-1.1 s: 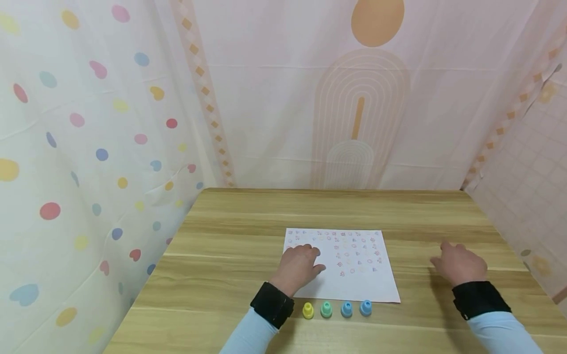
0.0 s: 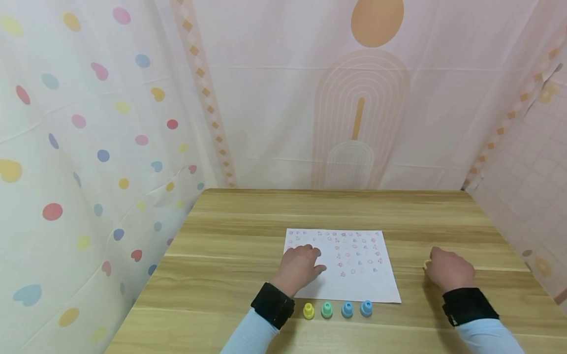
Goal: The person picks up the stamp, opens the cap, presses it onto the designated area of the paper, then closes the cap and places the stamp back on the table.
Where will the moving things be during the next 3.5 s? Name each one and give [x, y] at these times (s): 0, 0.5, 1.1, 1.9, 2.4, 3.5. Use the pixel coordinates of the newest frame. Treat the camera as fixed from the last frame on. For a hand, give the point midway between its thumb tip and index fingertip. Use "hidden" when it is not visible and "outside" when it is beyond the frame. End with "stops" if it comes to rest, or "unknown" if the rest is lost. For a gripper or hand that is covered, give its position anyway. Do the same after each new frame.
yellow stamp: [428, 264] [411, 256] [382, 254] [352, 256] [344, 261] [346, 260]
yellow stamp cap: [425, 266] [404, 258] [376, 254] [347, 256] [338, 262] [329, 261]
left hand: [308, 262] [309, 261] [311, 260] [318, 258] [324, 261] [317, 264]
right hand: [416, 263] [398, 254] [368, 253] [337, 256] [328, 261] [331, 259]

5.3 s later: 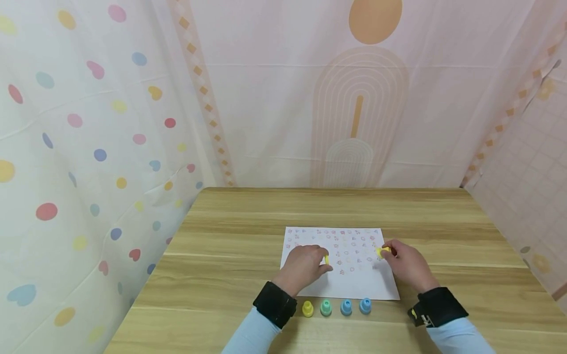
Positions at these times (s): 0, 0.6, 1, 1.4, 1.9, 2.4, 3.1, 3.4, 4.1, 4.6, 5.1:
yellow stamp: [384, 251] [384, 259] [383, 261] [382, 263] [383, 263] [383, 263] [384, 255] [384, 244] [352, 254] [341, 258] [339, 259]
right hand: [368, 249] [370, 262] [369, 262] [369, 262] [367, 263] [367, 262] [368, 257] [367, 244] [336, 254] [326, 260] [324, 261]

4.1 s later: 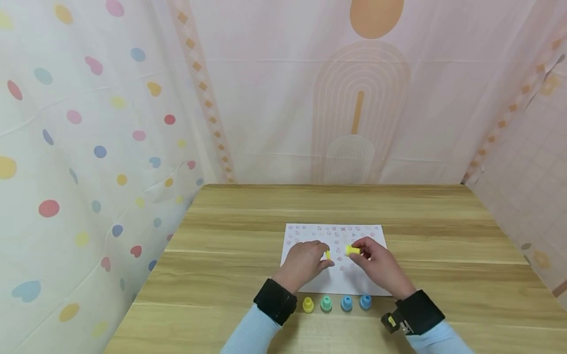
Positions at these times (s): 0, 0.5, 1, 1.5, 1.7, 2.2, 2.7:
yellow stamp: [353, 251] [341, 255] [339, 256] [342, 255] [349, 252] [367, 258] hidden
yellow stamp cap: [328, 255] [330, 255] [333, 257] [336, 256] [342, 253] [362, 261] hidden
left hand: [317, 257] [320, 258] [322, 261] [322, 257] [319, 254] [307, 261] unknown
right hand: [336, 251] [326, 257] [324, 258] [327, 256] [334, 253] [351, 257] unknown

